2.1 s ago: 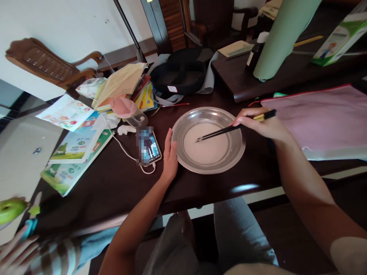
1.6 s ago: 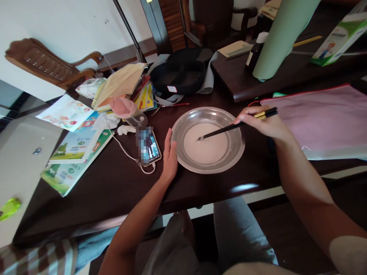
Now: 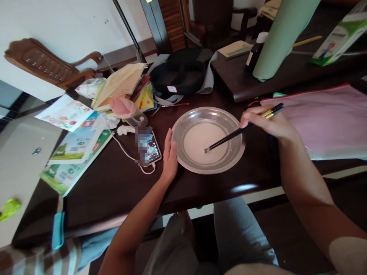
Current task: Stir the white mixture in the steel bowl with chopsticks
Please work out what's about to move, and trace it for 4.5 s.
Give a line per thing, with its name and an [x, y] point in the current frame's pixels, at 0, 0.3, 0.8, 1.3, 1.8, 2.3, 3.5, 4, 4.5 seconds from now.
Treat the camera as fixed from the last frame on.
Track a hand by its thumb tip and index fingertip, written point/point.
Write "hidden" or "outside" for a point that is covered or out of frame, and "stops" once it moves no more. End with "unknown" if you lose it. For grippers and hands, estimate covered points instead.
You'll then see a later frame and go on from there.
pair of black chopsticks with gold bands: [244, 128] [253, 118] [254, 119] [253, 120] [252, 122] [251, 123] [241, 122] [247, 121] [251, 120]
right hand: [240, 116]/[240, 127] [248, 106]/[248, 119] [249, 105]/[248, 118] [248, 107]/[248, 120] [247, 108]/[247, 122] [246, 108]/[246, 123] [239, 112]/[237, 121] [243, 110]/[242, 122] [246, 106]/[246, 121]

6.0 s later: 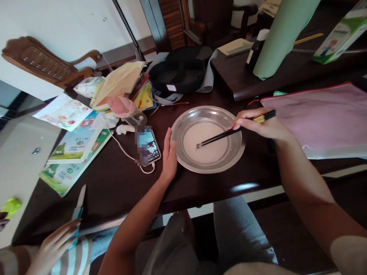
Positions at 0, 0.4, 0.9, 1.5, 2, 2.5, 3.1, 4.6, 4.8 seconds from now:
pair of black chopsticks with gold bands: [236, 130] [239, 129] [237, 126] [253, 119] [254, 120] [249, 124] [236, 126] [251, 121] [236, 129]
right hand: [235, 122]/[235, 130] [237, 119]/[236, 128] [236, 117]/[235, 125] [248, 105]/[247, 119] [248, 105]/[248, 119] [243, 110]/[244, 123] [235, 118]/[234, 127] [245, 107]/[245, 120] [236, 120]/[235, 128]

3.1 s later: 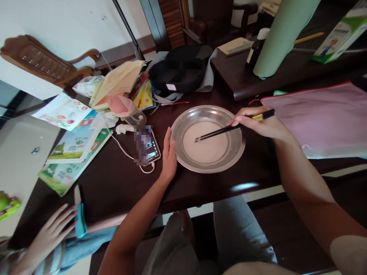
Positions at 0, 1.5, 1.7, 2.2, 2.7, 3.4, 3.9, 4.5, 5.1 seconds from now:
pair of black chopsticks with gold bands: [235, 126] [250, 120] [235, 129] [236, 126] [240, 122] [243, 126] [237, 129] [240, 122] [256, 118]
right hand: [234, 118]/[233, 127] [244, 106]/[244, 120] [235, 119]/[235, 128] [235, 119]/[233, 126] [239, 113]/[237, 122] [239, 114]/[239, 125] [235, 119]/[235, 128] [239, 112]/[237, 121] [251, 102]/[250, 117]

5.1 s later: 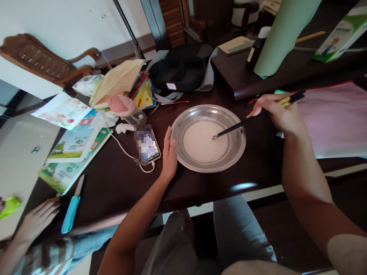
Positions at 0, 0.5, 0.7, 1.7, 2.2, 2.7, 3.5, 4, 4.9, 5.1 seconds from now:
pair of black chopsticks with gold bands: [258, 116] [260, 114] [240, 128] [239, 127] [237, 126] [238, 123] [243, 127] [240, 127] [237, 126] [255, 117]
right hand: [253, 101]/[252, 115] [254, 100]/[252, 113] [237, 120]/[237, 129] [237, 119]/[236, 127] [236, 117]/[235, 125] [237, 115]/[236, 123] [240, 117]/[240, 128] [238, 120]/[238, 128] [237, 118]/[235, 126] [250, 103]/[249, 116]

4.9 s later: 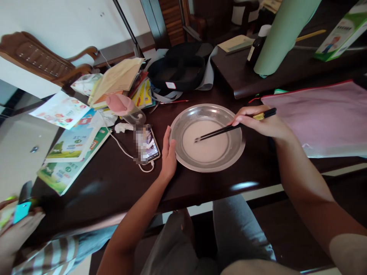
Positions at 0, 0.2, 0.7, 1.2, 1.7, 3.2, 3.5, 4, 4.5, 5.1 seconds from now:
pair of black chopsticks with gold bands: [235, 126] [253, 117] [253, 119] [251, 122] [251, 123] [236, 129] [254, 118] [253, 121] [250, 122] [236, 128]
right hand: [235, 118]/[234, 126] [248, 102]/[247, 116] [248, 105]/[247, 119] [244, 109]/[245, 122] [245, 110]/[246, 123] [235, 121]/[235, 129] [248, 104]/[248, 118] [248, 107]/[248, 121] [245, 109]/[244, 122] [235, 121]/[234, 128]

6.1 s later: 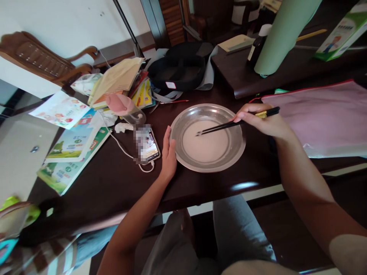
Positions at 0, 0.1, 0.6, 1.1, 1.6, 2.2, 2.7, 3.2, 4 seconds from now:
pair of black chopsticks with gold bands: [238, 122] [251, 118] [254, 118] [251, 120] [245, 124] [237, 124] [242, 120] [246, 118] [235, 124]
right hand: [236, 115]/[235, 123] [246, 104]/[244, 118] [247, 103]/[247, 117] [245, 106]/[244, 119] [241, 113]/[241, 124] [236, 116]/[234, 123] [240, 110]/[238, 119] [243, 107]/[242, 118] [234, 117]/[233, 124]

